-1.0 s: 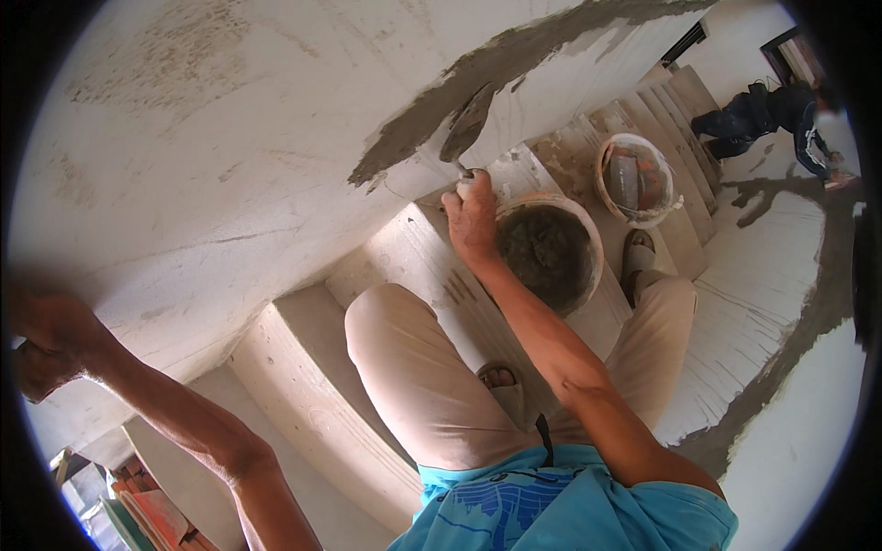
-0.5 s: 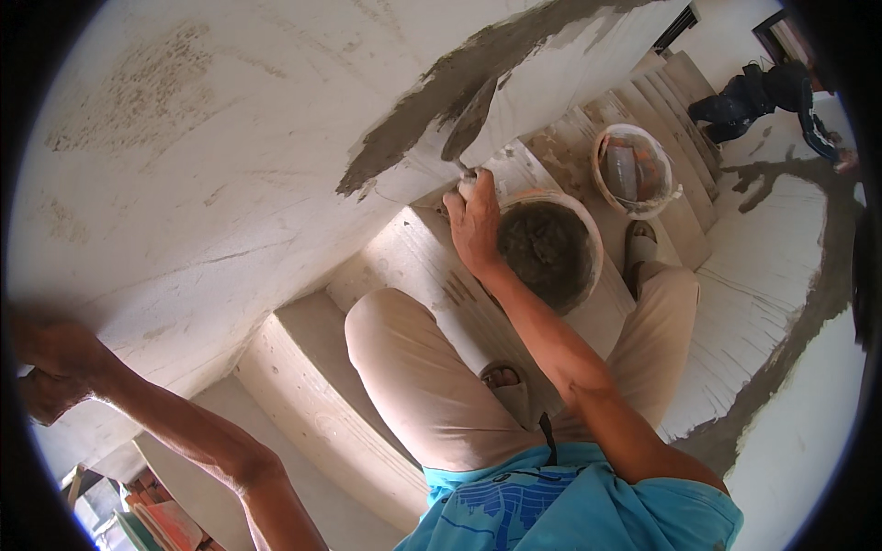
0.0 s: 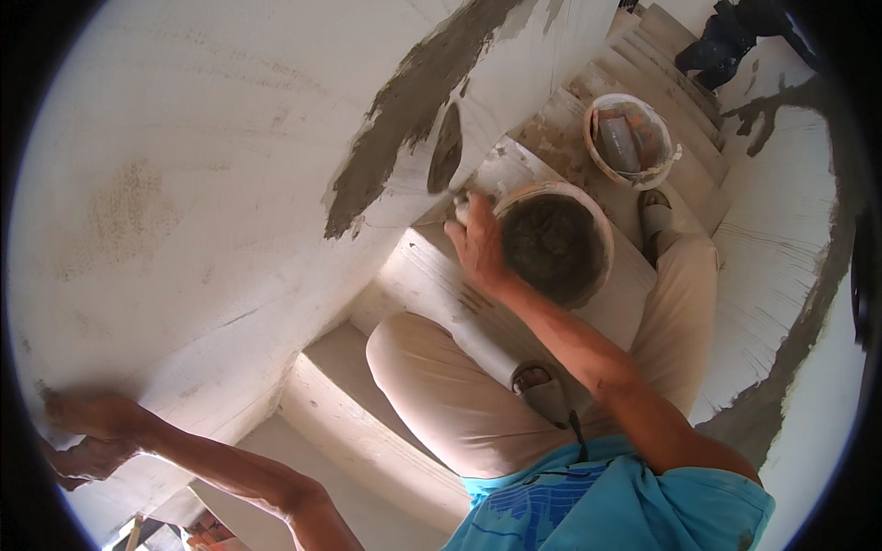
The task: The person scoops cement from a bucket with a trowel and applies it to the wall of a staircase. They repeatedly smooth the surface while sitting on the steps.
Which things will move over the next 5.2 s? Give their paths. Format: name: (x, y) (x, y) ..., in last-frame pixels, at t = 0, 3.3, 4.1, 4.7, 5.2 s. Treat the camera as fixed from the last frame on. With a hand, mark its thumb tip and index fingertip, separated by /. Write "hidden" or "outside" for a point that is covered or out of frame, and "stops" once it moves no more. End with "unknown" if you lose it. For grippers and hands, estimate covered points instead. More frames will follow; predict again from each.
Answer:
metal trowel: (445, 157) (549, 242) (494, 120) (453, 154) (468, 105)
right hand: (453, 225)/(463, 199) (577, 289)/(568, 282) (528, 183)/(531, 160) (478, 222)/(486, 184) (482, 182)/(490, 146)

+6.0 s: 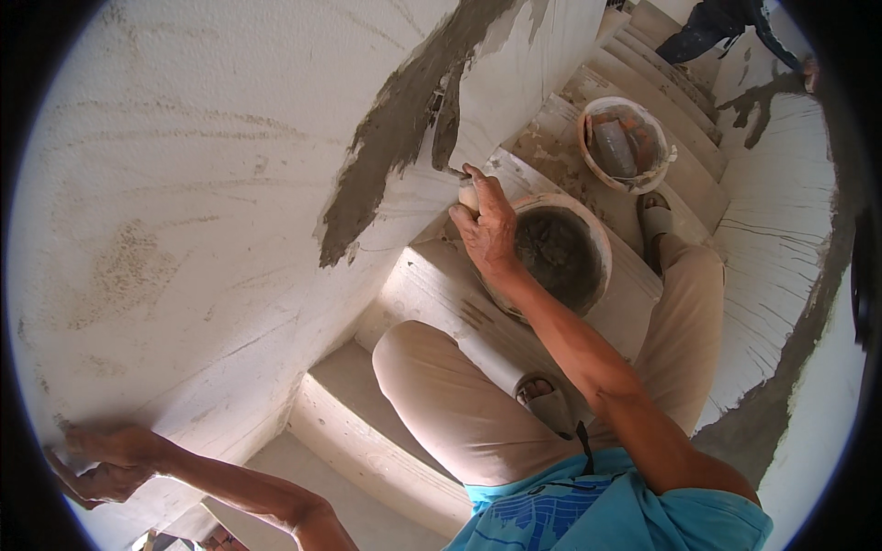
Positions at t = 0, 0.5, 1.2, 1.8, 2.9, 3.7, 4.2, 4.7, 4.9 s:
metal trowel: (445, 135) (469, 133) (476, 124) (439, 163) (470, 95) (440, 158) (410, 173) (440, 171) (421, 150)
right hand: (463, 208)/(467, 172) (481, 206)/(485, 173) (484, 195)/(491, 161) (473, 215)/(472, 177) (500, 156)/(496, 122) (475, 203)/(478, 181) (423, 228)/(435, 203) (446, 235)/(457, 210) (436, 210)/(448, 185)

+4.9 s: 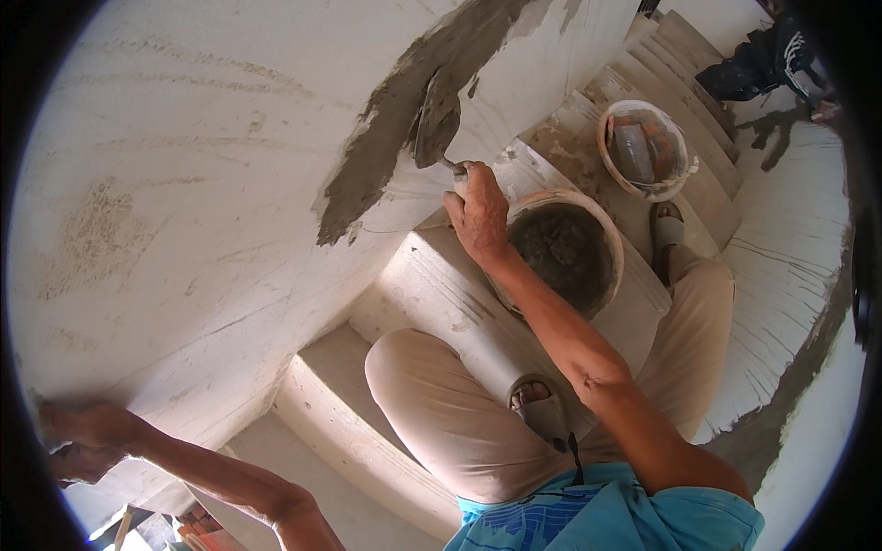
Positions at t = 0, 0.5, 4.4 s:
metal trowel: (437, 131) (445, 147) (470, 132)
right hand: (447, 196)/(462, 170) (450, 210)/(466, 184) (484, 189)/(493, 167)

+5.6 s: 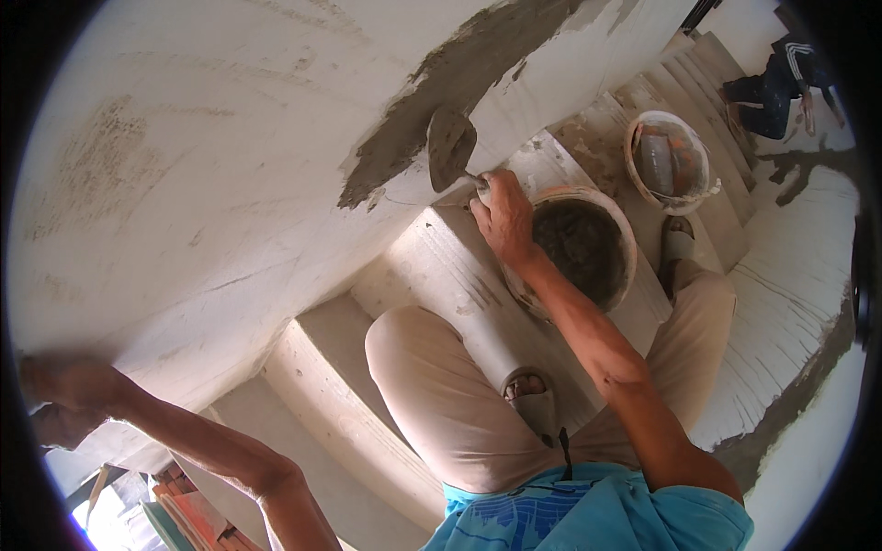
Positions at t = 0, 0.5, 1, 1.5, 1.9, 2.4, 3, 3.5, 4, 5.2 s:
metal trowel: (451, 154) (457, 179) (522, 70) (480, 129) (512, 65) (527, 68) (505, 77) (489, 90) (460, 114) (481, 102)
right hand: (474, 201)/(480, 180) (481, 223)/(487, 203) (528, 131)/(538, 109) (510, 169)/(517, 146) (518, 131)/(528, 110) (523, 143)/(534, 123) (516, 150)/(524, 127) (503, 166)/(511, 142) (483, 185)/(493, 161) (509, 157)/(516, 139)

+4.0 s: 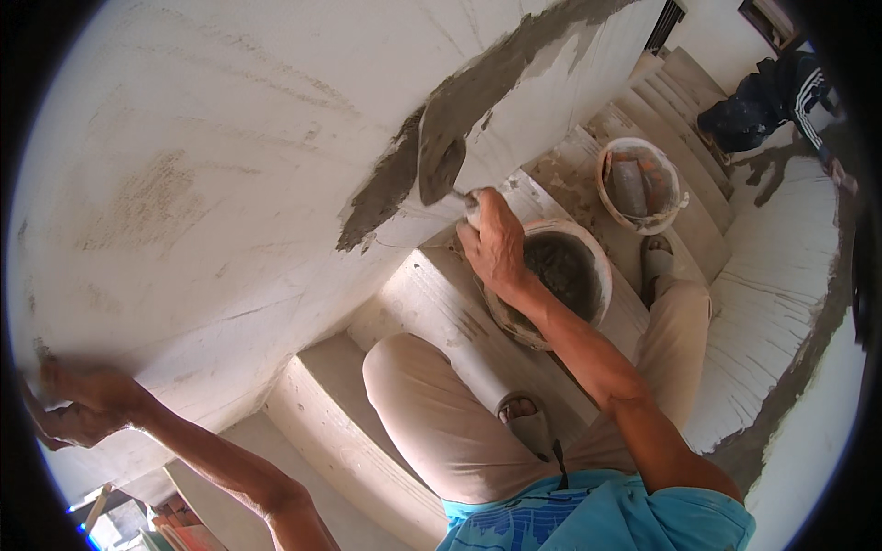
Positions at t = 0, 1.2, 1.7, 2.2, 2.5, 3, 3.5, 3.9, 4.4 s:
metal trowel: (440, 163) (458, 149) (461, 140) (475, 126) (488, 140) (455, 128) (483, 113) (461, 159) (439, 189)
right hand: (463, 225)/(470, 203) (485, 198)/(491, 181) (492, 190)/(495, 171) (495, 186)/(498, 168) (502, 201)/(505, 181) (464, 187)/(475, 170) (487, 184)/(496, 167) (473, 214)/(481, 195) (466, 230)/(472, 207)

